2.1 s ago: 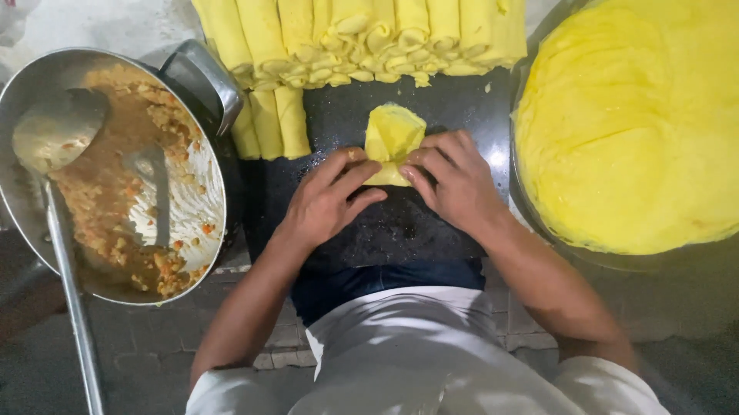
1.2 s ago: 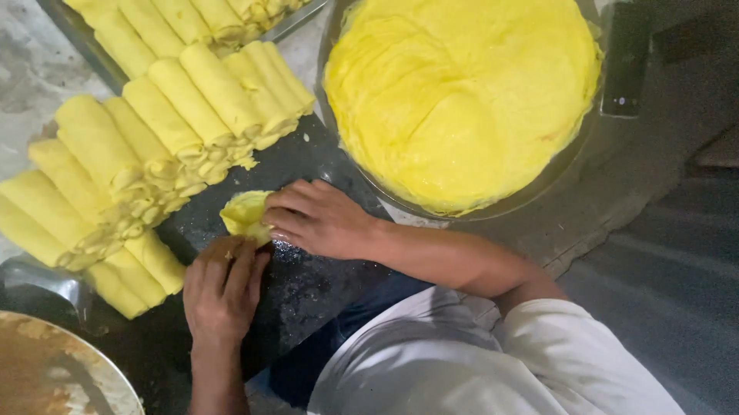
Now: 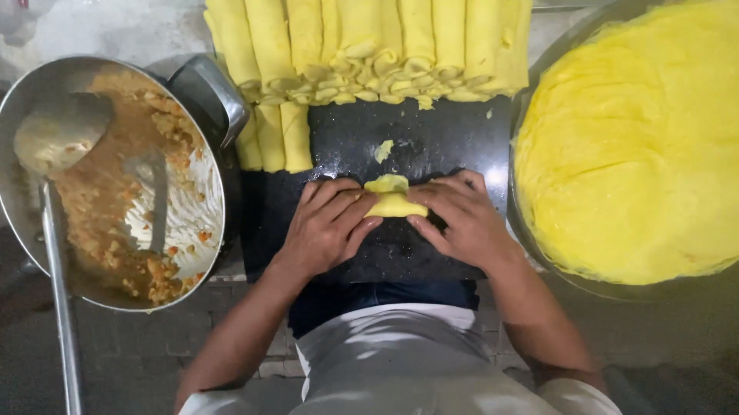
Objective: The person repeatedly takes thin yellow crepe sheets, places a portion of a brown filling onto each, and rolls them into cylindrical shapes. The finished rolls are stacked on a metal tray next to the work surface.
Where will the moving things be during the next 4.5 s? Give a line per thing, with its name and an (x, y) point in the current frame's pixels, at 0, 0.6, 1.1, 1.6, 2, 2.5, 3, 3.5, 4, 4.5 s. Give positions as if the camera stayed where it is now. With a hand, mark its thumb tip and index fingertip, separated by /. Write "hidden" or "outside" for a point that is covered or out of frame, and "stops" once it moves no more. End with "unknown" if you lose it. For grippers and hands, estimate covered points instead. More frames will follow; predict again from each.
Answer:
yellow crepe roll: (393, 202) (386, 198) (393, 190) (380, 208) (372, 218) (277, 158) (318, 121) (336, 137) stops
thin yellow crepe: hidden hidden hidden hidden hidden hidden hidden hidden (635, 231) (614, 223)
left hand: (383, 218)/(379, 199) (363, 200)/(362, 183) (389, 205)/(384, 175) (369, 208)/(378, 189) (370, 240)/(365, 217) (291, 183)/(259, 138) (323, 134)/(306, 124) (347, 174)/(350, 147) (401, 177)/(384, 154) (561, 217)/(568, 198)
right hand: (408, 216)/(405, 196) (407, 182)/(412, 168) (402, 202)/(393, 174) (440, 184)/(435, 174) (441, 189)/(426, 187) (436, 201)/(425, 202) (437, 204)/(425, 207) (438, 203)/(436, 205) (630, 207)/(640, 194) (611, 188)/(627, 182)

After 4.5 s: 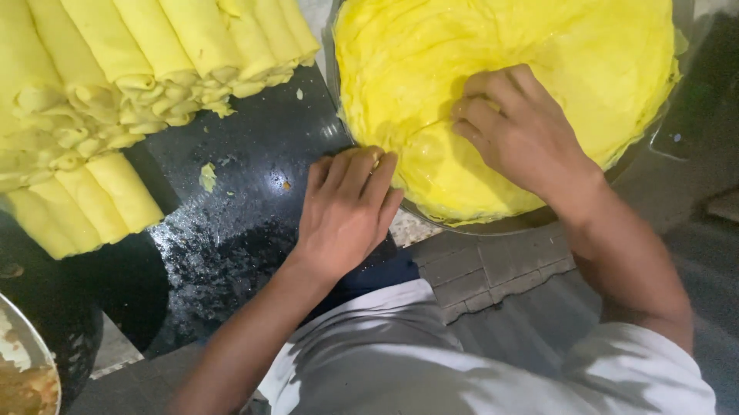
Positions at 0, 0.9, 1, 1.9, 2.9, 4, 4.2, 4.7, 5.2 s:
thin yellow crepe: (456, 167) (470, 170) (472, 166) (526, 206) (250, 251) (247, 217) stops
left hand: (398, 182)/(394, 160) (432, 162)/(424, 151) (439, 166)/(436, 157) (479, 244)/(479, 241) (197, 233)/(161, 217) (189, 348)/(146, 334) (83, 403)/(55, 401) (79, 380)/(70, 378) (74, 359)/(61, 361)
right hand: (453, 124)/(463, 112) (486, 141)/(491, 134) (489, 147)/(493, 129) (592, 196)/(582, 182) (282, 218)/(271, 204) (265, 285)/(244, 284) (80, 388)/(24, 389) outside outside

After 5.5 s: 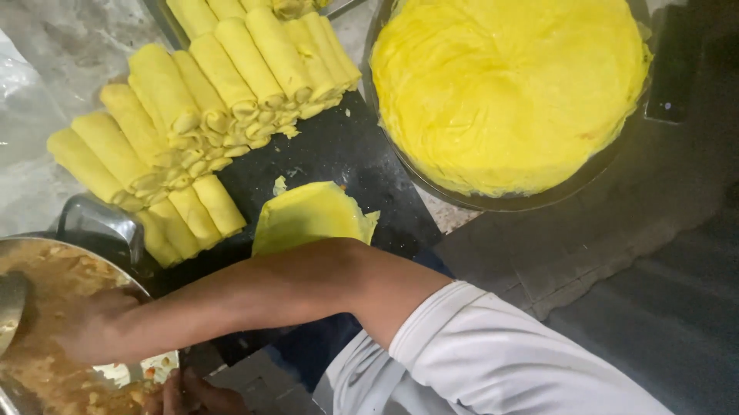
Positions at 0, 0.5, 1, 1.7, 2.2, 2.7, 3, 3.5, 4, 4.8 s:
portion of brown filling: hidden hidden (121, 319) (307, 281) (312, 278) (327, 271) (326, 272) (313, 279) stops
left hand: (186, 368)/(173, 374) (185, 364)/(176, 368) (172, 393)/(148, 400) (313, 298)/(303, 286) (315, 292)/(301, 282) (333, 280)/(322, 266) (329, 286)/(326, 278) (312, 297)/(288, 284) (284, 320)/(277, 310) (306, 306)/(300, 306)
right hand: (84, 342)/(64, 343) (99, 287)/(83, 294) (131, 321)/(89, 314) (321, 283)/(308, 274) (328, 281)/(320, 272) (339, 274)/(335, 263) (341, 269)/(332, 261) (356, 259)/(349, 235) outside/(110, 414) (351, 282)/(346, 280)

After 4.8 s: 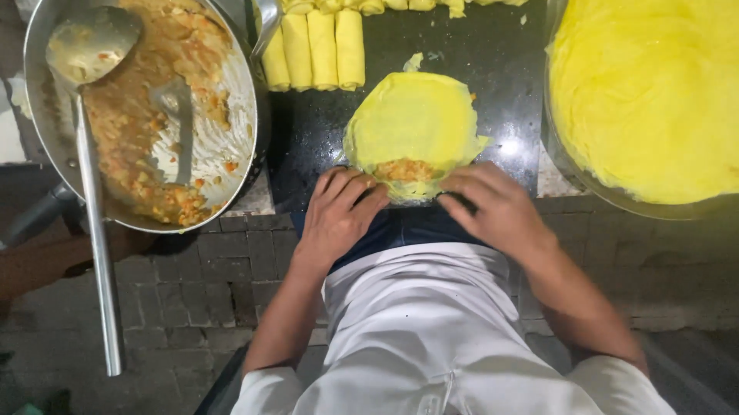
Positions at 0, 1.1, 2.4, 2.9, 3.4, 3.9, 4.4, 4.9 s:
thin yellow crepe: (411, 135) (419, 121) (451, 122) (435, 124) (430, 123) (419, 116) (413, 114) (411, 119)
left hand: (390, 194)/(385, 191) (383, 148)/(377, 142) (411, 172)/(418, 152) (357, 162)/(358, 152) (386, 163)/(384, 155) (410, 173)/(417, 162) (402, 156)/(410, 126) (394, 159)/(374, 124)
right hand: (442, 194)/(441, 189) (438, 149)/(447, 142) (432, 172)/(430, 154) (463, 172)/(469, 162) (447, 172)/(443, 164) (420, 172)/(417, 159) (416, 144)/(410, 118) (429, 159)/(442, 123)

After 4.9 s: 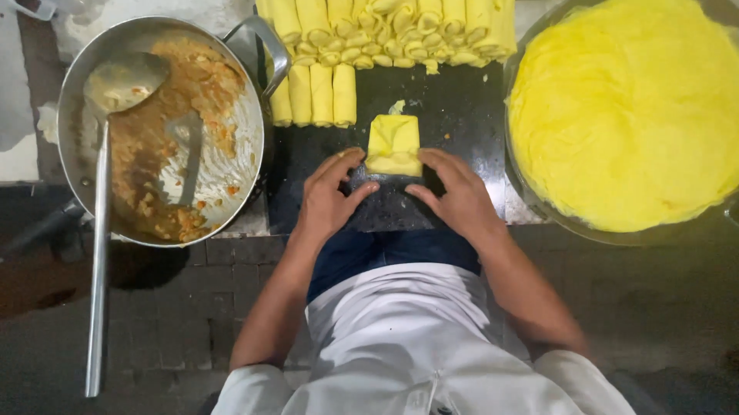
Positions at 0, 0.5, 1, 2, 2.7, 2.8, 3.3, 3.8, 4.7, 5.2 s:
thin yellow crepe: (394, 148) (393, 147) (407, 136) (412, 132) (412, 126) (411, 123) (421, 111) (421, 111) (415, 116) (417, 115)
left hand: (380, 185)/(363, 155) (378, 172)/(377, 157) (398, 170)/(398, 149) (401, 160)/(406, 141) (409, 162)/(405, 127) (406, 160)/(405, 130) (403, 139)/(396, 127) (401, 138)/(400, 126) (400, 149)/(398, 128) (401, 147)/(400, 128)
right hand: (410, 186)/(420, 155) (405, 163)/(405, 156) (412, 176)/(411, 162) (422, 150)/(425, 136) (424, 168)/(425, 130) (429, 161)/(426, 127) (455, 143)/(444, 115) (452, 146)/(441, 116) (444, 145)/(435, 120) (446, 145)/(436, 120)

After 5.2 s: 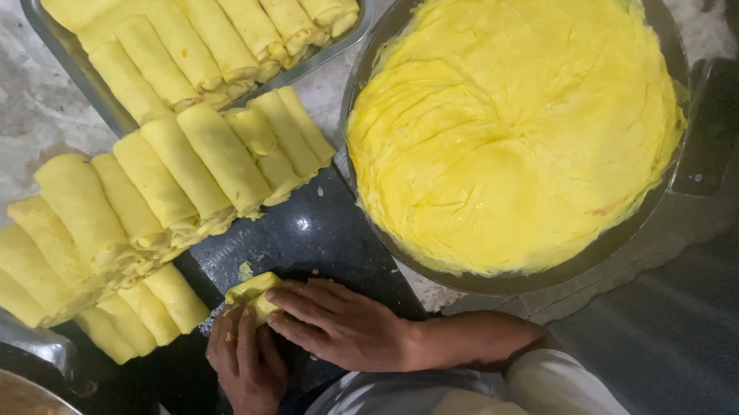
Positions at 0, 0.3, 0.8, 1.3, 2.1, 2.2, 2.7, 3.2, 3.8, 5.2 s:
thin yellow crepe: (255, 296) (254, 295) (257, 294) (258, 293) (241, 313) (236, 317) (235, 307) (244, 293) (197, 319) (217, 309)
left hand: (264, 325)/(249, 312) (264, 325)/(247, 312) (262, 319)/(249, 310) (260, 321)/(248, 308) (244, 331)/(236, 311) (238, 338)/(235, 314) (216, 326)/(208, 309) (227, 298)/(228, 285) (193, 298)/(194, 294) (245, 328)/(210, 297)
right hand: (300, 328)/(269, 315) (302, 329)/(270, 314) (304, 329)/(274, 313) (302, 327)/(273, 313) (287, 361)/(245, 335) (281, 350)/(241, 325) (252, 297)/(254, 277) (257, 301)/(233, 291) (227, 335)/(215, 301) (489, 178)/(481, 159)

